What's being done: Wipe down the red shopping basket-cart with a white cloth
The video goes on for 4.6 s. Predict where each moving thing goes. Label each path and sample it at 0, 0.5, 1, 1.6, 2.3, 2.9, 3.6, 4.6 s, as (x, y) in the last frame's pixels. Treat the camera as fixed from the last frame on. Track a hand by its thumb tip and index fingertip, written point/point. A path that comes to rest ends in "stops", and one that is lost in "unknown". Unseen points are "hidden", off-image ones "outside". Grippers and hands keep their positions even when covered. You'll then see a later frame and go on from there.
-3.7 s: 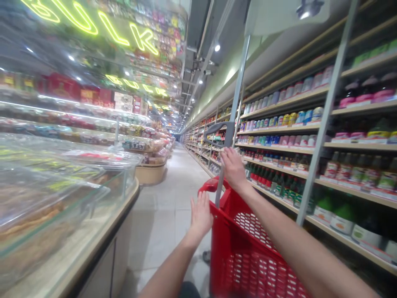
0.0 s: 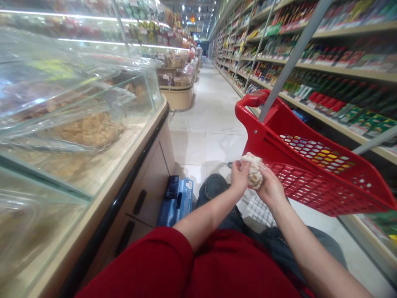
white cloth: (252, 170) (256, 166) (256, 159) (263, 166) (259, 169) (242, 171) (240, 167) (257, 139)
right hand: (258, 167)/(258, 162) (259, 164)/(258, 163) (253, 170)/(254, 168) (264, 171)/(264, 169) (268, 164)/(260, 165) (240, 178)/(245, 161) (246, 174)/(238, 159) (259, 146)/(250, 137)

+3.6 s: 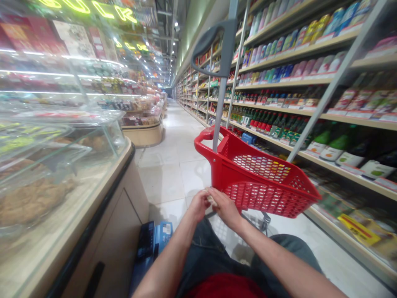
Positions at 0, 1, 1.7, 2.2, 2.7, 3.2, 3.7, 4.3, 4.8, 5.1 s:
white cloth: (210, 197) (217, 168) (229, 168) (238, 171) (245, 186) (253, 199) (266, 197) (281, 200) (296, 198) (304, 201)
left hand: (211, 194)/(210, 191) (209, 192)/(207, 185) (220, 195)/(220, 180) (226, 197)/(227, 181) (234, 199)/(236, 182) (246, 202)/(250, 186) (259, 204)/(265, 188) (273, 207)/(279, 191) (286, 210)/(292, 195) (283, 209)/(288, 195)
right hand: (217, 203)/(206, 189) (220, 174)/(211, 168) (231, 173)/(224, 166) (241, 178)/(234, 169) (248, 189)/(242, 181) (255, 201)/(249, 192) (268, 201)/(261, 192) (281, 205)/(274, 195) (301, 205)/(293, 192) (307, 208)/(302, 195)

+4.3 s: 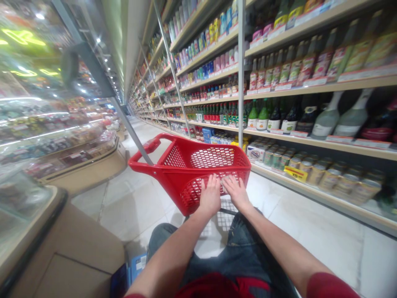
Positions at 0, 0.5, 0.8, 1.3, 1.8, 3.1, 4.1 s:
white cloth: (226, 184) (236, 177) (241, 178) (237, 180) (222, 187) (194, 173) (179, 187)
left hand: (217, 195)/(219, 179) (226, 194)/(228, 177) (225, 194)/(227, 178) (224, 194)/(225, 178) (212, 194)/(212, 179) (186, 191)/(186, 176) (170, 199)/(170, 182)
right hand: (227, 188)/(221, 182) (240, 182)/(233, 173) (245, 182)/(238, 173) (242, 185)/(235, 176) (226, 188)/(219, 181) (199, 178)/(190, 171) (184, 187)/(174, 182)

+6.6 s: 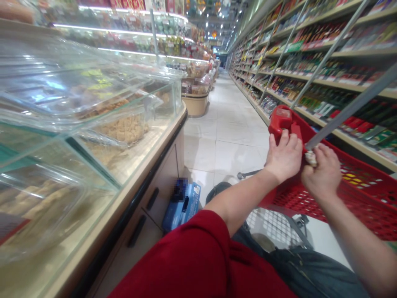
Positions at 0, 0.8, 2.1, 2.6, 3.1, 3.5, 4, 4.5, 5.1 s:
white cloth: (311, 157) (334, 169) (345, 175) (344, 175) (338, 172) (334, 170) (339, 174) outside (319, 176)
red shopping basket-cart: (329, 178) (343, 188) (346, 187) (348, 186) (347, 182) (346, 182) (353, 185) (353, 188) (357, 183)
left hand: (295, 151)/(299, 139) (302, 164)/(311, 145) unknown
right hand: (309, 163)/(311, 146) (329, 176)/(330, 161) (343, 183)/(342, 163) (345, 185)/(345, 164) (349, 182)/(349, 166) (337, 182)/(341, 158) (341, 181)/(340, 160) (392, 136)/(375, 120) (319, 186)/(311, 172)

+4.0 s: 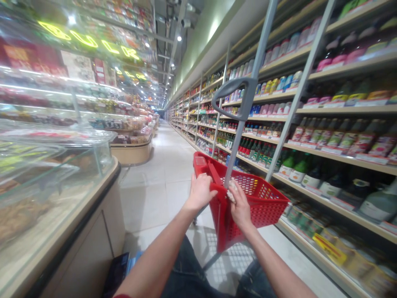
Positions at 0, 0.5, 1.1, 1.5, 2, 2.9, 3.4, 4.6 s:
white cloth: (231, 194) (229, 155) (224, 199) (227, 209) (229, 209) (232, 190) (237, 184) (235, 181)
red shopping basket-cart: (241, 197) (240, 200) (240, 196) (240, 196) (240, 196) (230, 191) (217, 188) (208, 190)
left hand: (215, 191)/(212, 185) (216, 193)/(215, 186) (212, 194)/(213, 177) (206, 203)/(207, 183) (203, 199)/(201, 181) (221, 191)/(220, 184) (218, 193)/(220, 177) (211, 193)/(214, 175)
right hand: (234, 197)/(227, 185) (231, 169)/(222, 164) (227, 206)/(219, 198) (233, 217)/(225, 206) (237, 217)/(228, 204) (235, 196)/(231, 181) (242, 191)/(233, 180) (240, 185)/(231, 176)

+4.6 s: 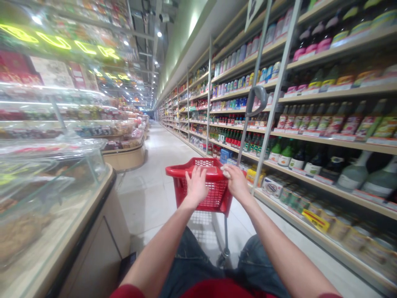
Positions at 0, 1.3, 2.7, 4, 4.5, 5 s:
white cloth: (226, 172) (219, 173) (214, 170) (202, 169) (203, 170) (214, 171)
red shopping basket-cart: (202, 184) (208, 184) (214, 186) stops
left hand: (206, 186)/(207, 170) (200, 188)/(200, 170) (204, 191)/(204, 173) (203, 175)/(206, 166) (204, 175)/(208, 167) (212, 178)/(216, 170)
right hand: (230, 175)/(222, 169) (227, 180)/(218, 168) (216, 175)/(212, 167) (226, 176)/(223, 168) (230, 179)/(227, 168) (230, 180)/(227, 169)

